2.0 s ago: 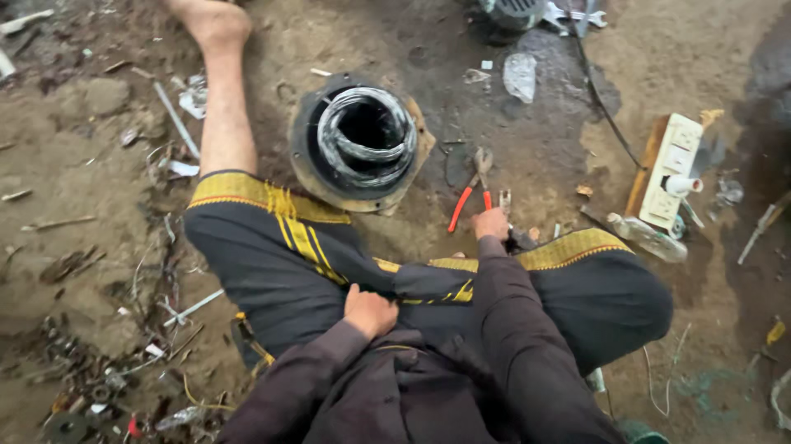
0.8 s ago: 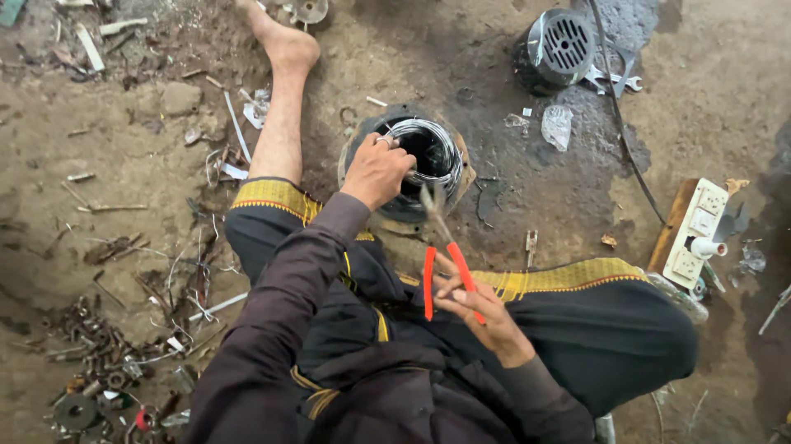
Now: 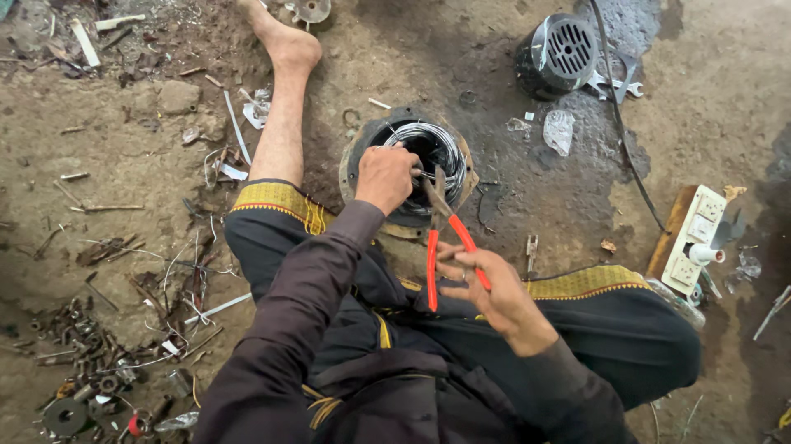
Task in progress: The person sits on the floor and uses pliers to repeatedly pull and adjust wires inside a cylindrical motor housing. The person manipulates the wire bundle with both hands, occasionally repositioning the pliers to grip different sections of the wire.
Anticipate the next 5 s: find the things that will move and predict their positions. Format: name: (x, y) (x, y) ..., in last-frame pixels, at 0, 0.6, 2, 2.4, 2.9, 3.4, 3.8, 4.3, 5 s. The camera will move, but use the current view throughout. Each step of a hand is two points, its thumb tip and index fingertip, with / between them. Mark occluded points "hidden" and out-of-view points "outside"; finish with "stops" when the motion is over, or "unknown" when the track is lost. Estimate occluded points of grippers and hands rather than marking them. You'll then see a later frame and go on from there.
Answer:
red-handled cutting pliers: (441, 217) (436, 214) (440, 205) (439, 209) (435, 211) (433, 212) (509, 238) (489, 254) (489, 256)
left hand: (414, 169)/(413, 169) (448, 242)/(442, 232) (460, 233)/(441, 237) (458, 233)/(443, 243) (409, 197)/(401, 169) (411, 178)/(407, 164) (393, 140)/(387, 143) (446, 227)/(407, 188) (492, 227)/(475, 178)
right hand: (468, 256)/(449, 257) (435, 251)/(427, 247) (434, 249)/(422, 252) (438, 237)/(424, 242) (427, 244)/(410, 241) (423, 247)/(405, 247) (487, 272)/(472, 261) (474, 293)/(462, 278) (476, 291)/(463, 279)

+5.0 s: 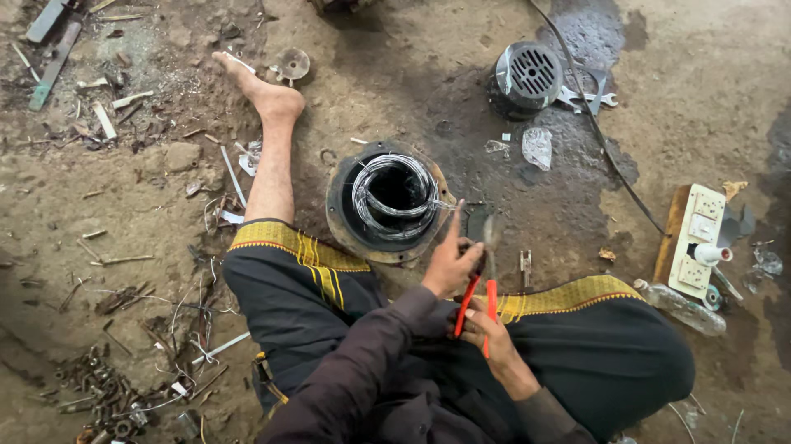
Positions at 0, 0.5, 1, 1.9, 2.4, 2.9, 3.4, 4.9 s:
red-handled cutting pliers: (484, 275) (485, 274) (440, 288) (407, 247) (417, 249) (416, 239) (416, 233) (413, 233)
left hand: (479, 246)/(456, 200) (406, 230)/(403, 215) (387, 203)/(392, 200) (393, 197)/(389, 193) (397, 198)/(391, 196) (399, 205)/(400, 193) (398, 201)/(398, 187) (395, 205)/(400, 206)
right hand: (473, 311)/(461, 301) (474, 316)/(459, 301) (441, 332)/(423, 320) (405, 274)/(393, 292) (413, 281)/(405, 296) (404, 266)/(402, 267) (404, 260)/(403, 259) (404, 265)/(397, 260)

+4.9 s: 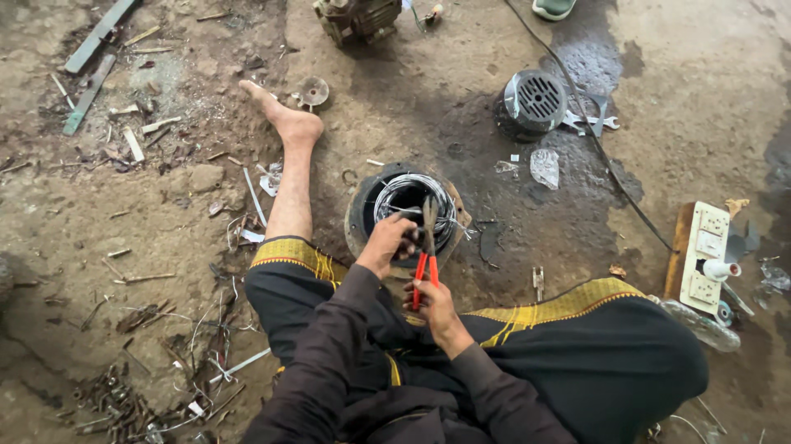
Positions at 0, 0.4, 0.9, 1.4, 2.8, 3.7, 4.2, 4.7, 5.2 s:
red-handled cutting pliers: (428, 250) (472, 255) (440, 295) (434, 284) (421, 257) (415, 256) (412, 254) (415, 256) (411, 261)
left hand: (410, 223)/(414, 224) (411, 253)/(385, 211) (405, 238)/(409, 223) (405, 220)/(408, 214) (388, 301)/(410, 331) (380, 316)/(389, 326) (375, 328)/(377, 325) (425, 319)/(411, 289) (418, 319)/(409, 291)
right hand: (420, 282)/(411, 277) (457, 279)/(450, 280) (437, 332)/(426, 328) (432, 318)/(424, 317) (408, 287)/(403, 297) (401, 285)/(394, 287) (400, 283)/(388, 289) (437, 270)/(403, 278) (464, 278)/(500, 244)

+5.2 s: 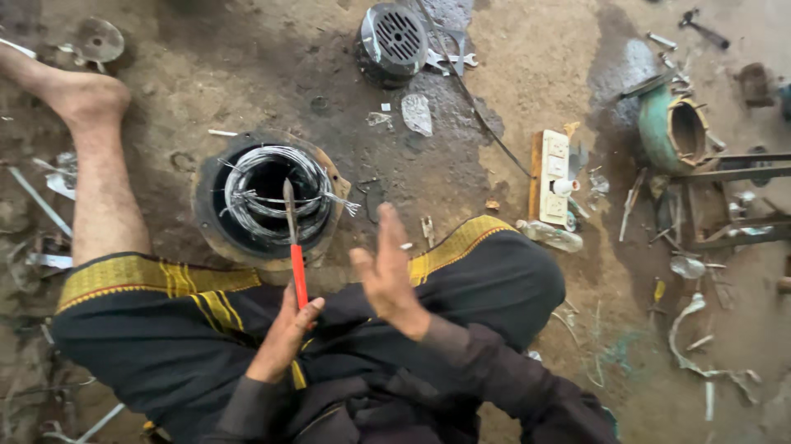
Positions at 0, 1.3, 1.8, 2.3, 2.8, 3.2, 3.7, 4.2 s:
left hand: (316, 304)/(301, 273) (311, 304)/(306, 280) (309, 304)/(308, 284) (310, 303)/(301, 278) (309, 300)/(311, 285) (308, 302)/(307, 281) (318, 289)/(304, 269) (285, 305)/(310, 305)
right hand: (354, 254)/(385, 209) (319, 338)/(316, 324) (319, 338)/(306, 324) (322, 341)/(308, 327) (326, 338)/(311, 321) (333, 333)/(315, 315) (311, 298)/(309, 264) (309, 295)/(304, 269)

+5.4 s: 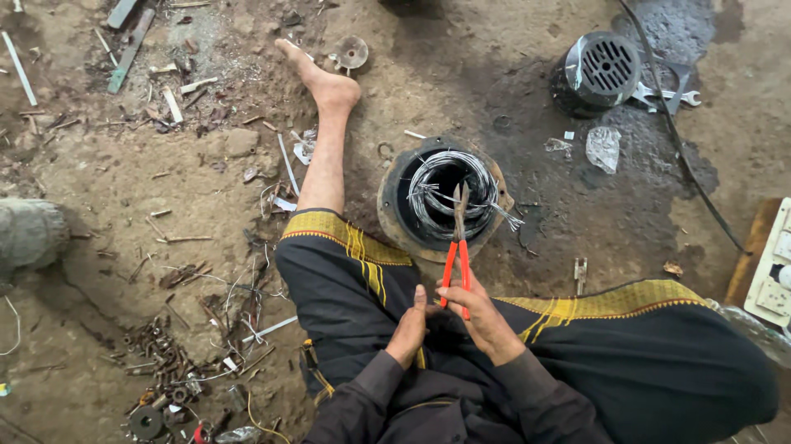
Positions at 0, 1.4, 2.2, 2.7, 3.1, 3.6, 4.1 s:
left hand: (418, 290)/(446, 311) (420, 287)/(443, 305) (419, 290)/(445, 309) (414, 294)/(438, 308) (411, 295)/(441, 310) (403, 297)/(432, 310) (410, 297)/(439, 313)

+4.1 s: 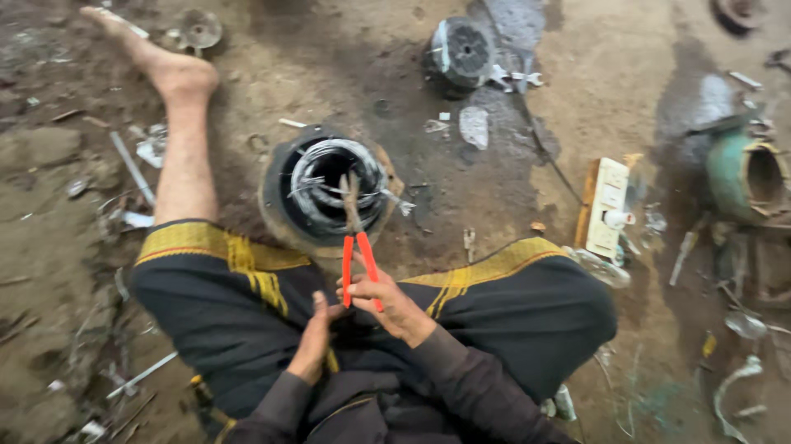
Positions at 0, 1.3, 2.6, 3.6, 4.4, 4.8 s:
left hand: (316, 297)/(349, 307) (310, 299)/(351, 309) (310, 295)/(350, 303) (307, 299)/(343, 306) (327, 264)/(310, 247) (385, 255)/(357, 258)
right hand: (354, 289)/(349, 252) (349, 291)/(349, 251) (355, 291)/(356, 251) (350, 293)/(351, 252) (365, 291)/(356, 264) (365, 276)/(354, 273)

